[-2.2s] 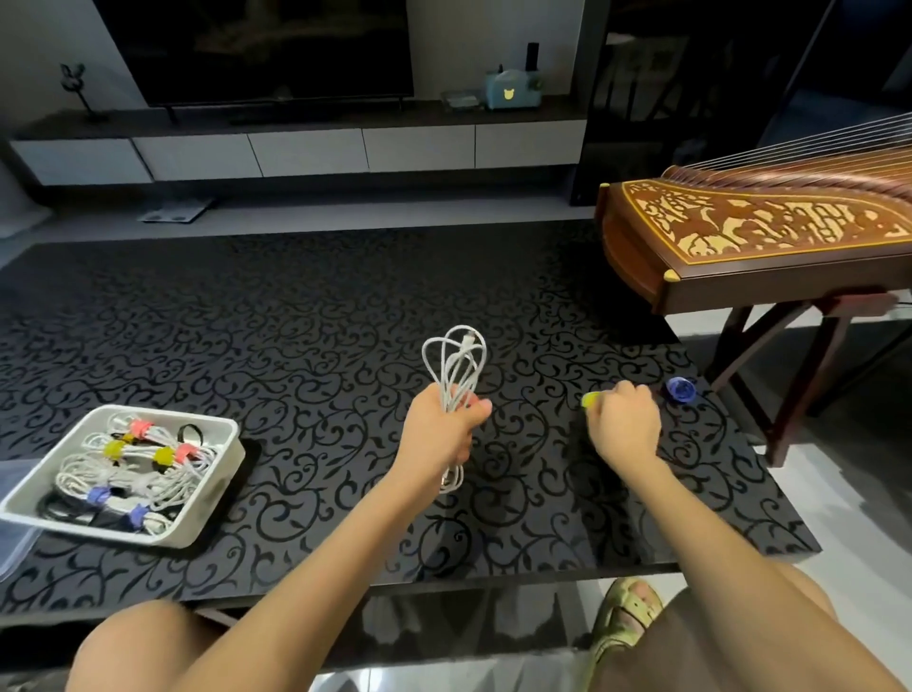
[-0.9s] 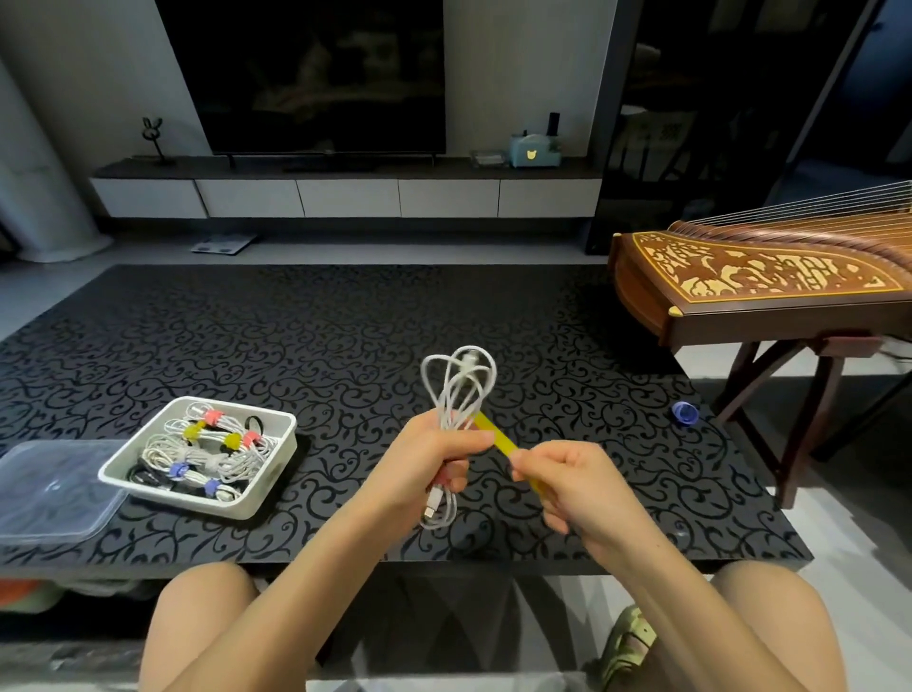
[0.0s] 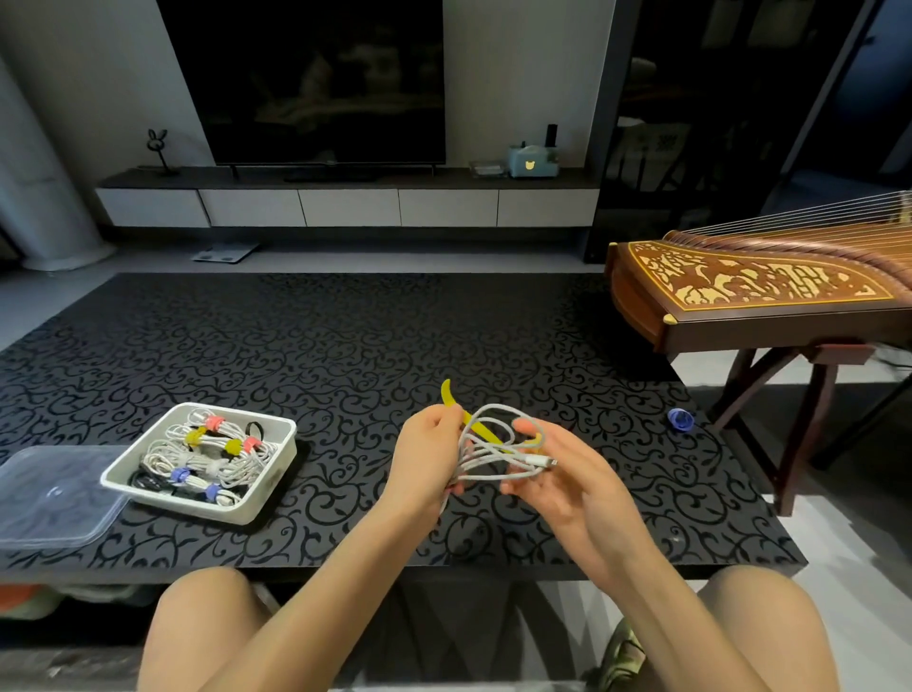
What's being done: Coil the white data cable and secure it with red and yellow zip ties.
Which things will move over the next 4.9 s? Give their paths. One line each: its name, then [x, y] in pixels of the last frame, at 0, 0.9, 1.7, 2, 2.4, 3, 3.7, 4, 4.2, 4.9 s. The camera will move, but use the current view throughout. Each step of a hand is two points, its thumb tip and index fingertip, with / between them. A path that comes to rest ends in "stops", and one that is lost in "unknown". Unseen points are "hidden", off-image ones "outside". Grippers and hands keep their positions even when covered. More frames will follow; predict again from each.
white data cable: [482, 452] [521, 428] [521, 414] [533, 415] [554, 410] [552, 408] [535, 418] [543, 418] [513, 408] [525, 419]
yellow cable tie: [475, 421] [513, 419] [528, 391] [518, 391] [571, 392] [571, 387] [552, 399] [556, 397] [538, 395] [559, 392]
red cable tie: hidden [492, 475] hidden hidden hidden hidden hidden hidden hidden [489, 449]
left hand: [461, 414]/[464, 438] [501, 415]/[507, 426] [510, 365]/[523, 382] [505, 368]/[512, 380] [554, 371]/[565, 373] [556, 364]/[573, 354] [546, 371]/[557, 372] [545, 393]/[545, 393] [536, 400]/[529, 398] [533, 363]/[550, 392]
right hand: [529, 441]/[503, 428] [520, 439]/[506, 428] [565, 454]/[550, 453] [546, 442]/[530, 434] [584, 364]/[569, 355] [579, 346]/[587, 328] [553, 366]/[544, 367] [567, 351]/[568, 369] [556, 343]/[559, 356] [605, 338]/[590, 358]

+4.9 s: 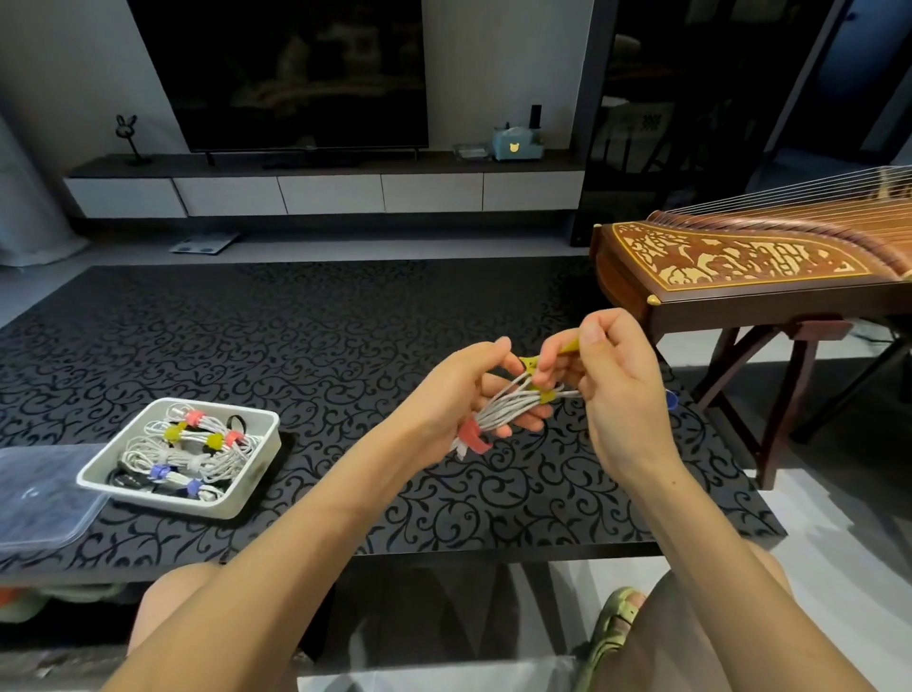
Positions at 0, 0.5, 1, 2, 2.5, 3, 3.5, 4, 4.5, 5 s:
white data cable: [507, 404] [524, 402] [539, 364] [517, 419] [585, 412] [578, 485] [537, 443] [524, 449] [454, 446] [547, 400]
yellow cable tie: [540, 375] [537, 391] [529, 381] [546, 400] [565, 416] [561, 465] [521, 420] [503, 416] [506, 453] [530, 401]
red cable tie: [472, 435] hidden hidden [481, 456] hidden hidden hidden hidden [446, 472] [444, 473]
left hand: [514, 346]/[532, 376] [523, 375]/[531, 391] [521, 364]/[516, 381] [536, 390]/[534, 423] [556, 399]/[556, 435] [564, 468]/[550, 488] [517, 425]/[497, 443] [500, 429]/[496, 464] [492, 410]/[495, 428] [519, 378]/[516, 392]
right hand: [585, 319]/[570, 340] [567, 337]/[563, 364] [519, 388]/[527, 426] [541, 413]/[534, 434] [556, 420]/[540, 416] [567, 332]/[556, 311] [517, 411]/[503, 407] [500, 395]/[499, 421] [514, 437]/[500, 417] [543, 375]/[524, 458]

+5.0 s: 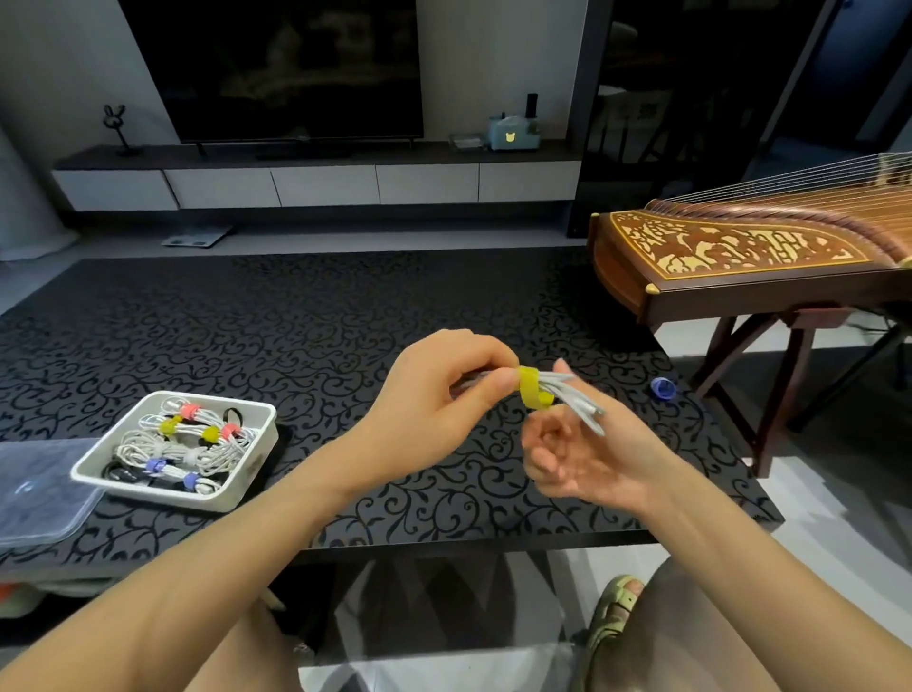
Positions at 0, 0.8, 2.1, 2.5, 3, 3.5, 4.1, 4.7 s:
white data cable: [549, 387] [479, 430] [474, 430] [480, 450] [483, 436] [481, 426] [483, 415] [492, 409]
yellow cable tie: [532, 388] [513, 422] [509, 437] [520, 463] [524, 446] [527, 440] [528, 426] [539, 418]
red cable tie: [445, 462] [442, 464] [444, 428] [444, 436] [437, 437] [432, 420] [433, 402] [439, 416]
left hand: [520, 364]/[517, 379] [498, 414]/[502, 434] [459, 447]/[431, 423] [457, 456]/[461, 431] [444, 454]/[464, 422] [402, 464]/[458, 418] [454, 416]/[462, 410] [447, 420]/[458, 401]
right hand: [544, 362]/[526, 445] [514, 407]/[545, 418] [485, 433]/[515, 453] [494, 452]/[525, 476] [500, 437]/[524, 457] [494, 421]/[535, 455] [493, 408]/[536, 444] [507, 402]/[546, 433]

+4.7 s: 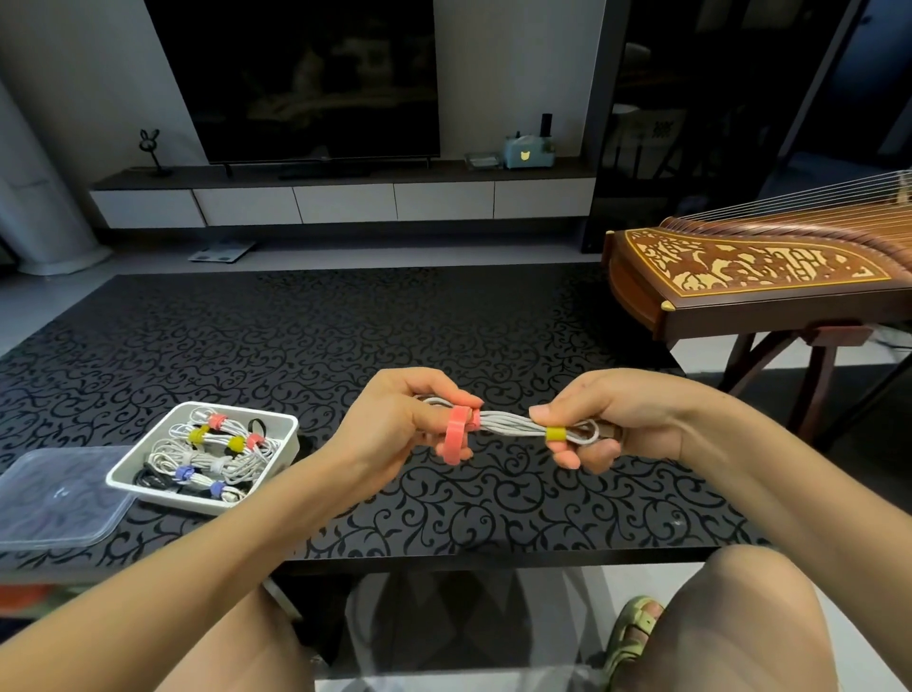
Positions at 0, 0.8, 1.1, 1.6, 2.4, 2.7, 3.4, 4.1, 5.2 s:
white data cable: [510, 424] [512, 377] [518, 395] [529, 482] [352, 423] [396, 421] [377, 423] [413, 421] [414, 426]
yellow cable tie: [556, 434] [545, 366] [557, 389] [569, 510] hidden hidden hidden hidden hidden
red cable tie: [459, 429] [475, 389] [480, 405] [484, 452] [380, 428] [420, 428] [394, 418] hidden hidden
white storage box: [205, 458] [205, 458] [205, 458] [205, 458] [198, 453] [227, 460] [410, 457] stops
clear plastic lid: [58, 497] [58, 497] [58, 497] [58, 497] [58, 497] [58, 497] [58, 497] [58, 497] [242, 471]
left hand: [466, 434]/[477, 416] [467, 383]/[480, 376] [457, 401]/[457, 371] [472, 445]/[464, 408] [237, 503]/[250, 471] [263, 506]/[288, 485] [364, 425]/[362, 425] [435, 444]/[443, 408] [256, 534]/[245, 506]
right hand: [525, 418]/[563, 448] [472, 403]/[456, 426] [479, 425]/[463, 451] [492, 432]/[479, 434] [356, 436]/[350, 421] [398, 436]/[392, 416] [389, 423]/[382, 433] [658, 413]/[656, 399] [315, 462]/[326, 469]

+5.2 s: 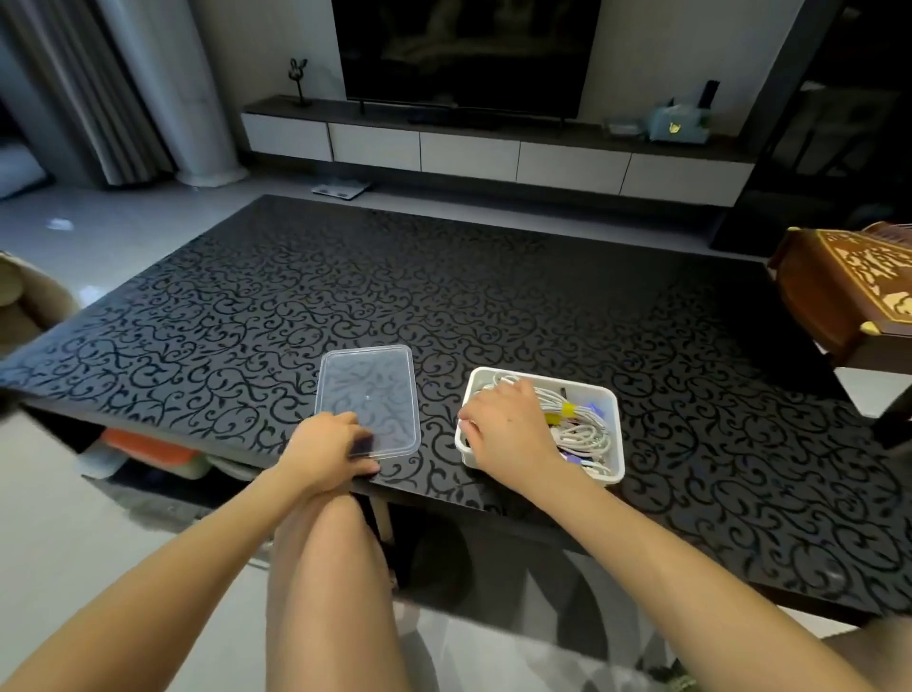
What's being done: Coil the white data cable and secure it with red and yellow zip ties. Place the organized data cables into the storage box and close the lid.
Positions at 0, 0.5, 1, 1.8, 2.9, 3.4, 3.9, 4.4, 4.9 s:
white data cable: [539, 397] [539, 397] [539, 397] [539, 397] [539, 397] [539, 397] [522, 396] [107, 449] [247, 532]
red cable tie: hidden hidden [523, 389] [523, 389] [523, 389] [523, 389] [509, 384] [70, 456] [225, 541]
white storage box: [543, 427] [543, 427] [543, 427] [543, 427] [543, 427] [543, 427] [503, 430] [113, 497] [257, 561]
clear plastic lid: [368, 399] [396, 379] [545, 408] [531, 427] [530, 438] [528, 435] [496, 420] [141, 456] [275, 544]
left hand: [381, 461]/[370, 432] [291, 389]/[325, 365] [419, 389]/[419, 373] [471, 420]/[466, 397] [476, 428]/[521, 367] [493, 408]/[502, 356] [443, 393]/[435, 405] [15, 551]/[48, 552] [208, 603]/[223, 601]
right hand: [460, 410]/[463, 419] [483, 387]/[475, 396] [611, 446]/[607, 445] [614, 409]/[620, 389] [552, 402]/[552, 377] [564, 378]/[557, 377] [560, 386]/[545, 398] [312, 362]/[325, 347] [345, 429]/[349, 401]

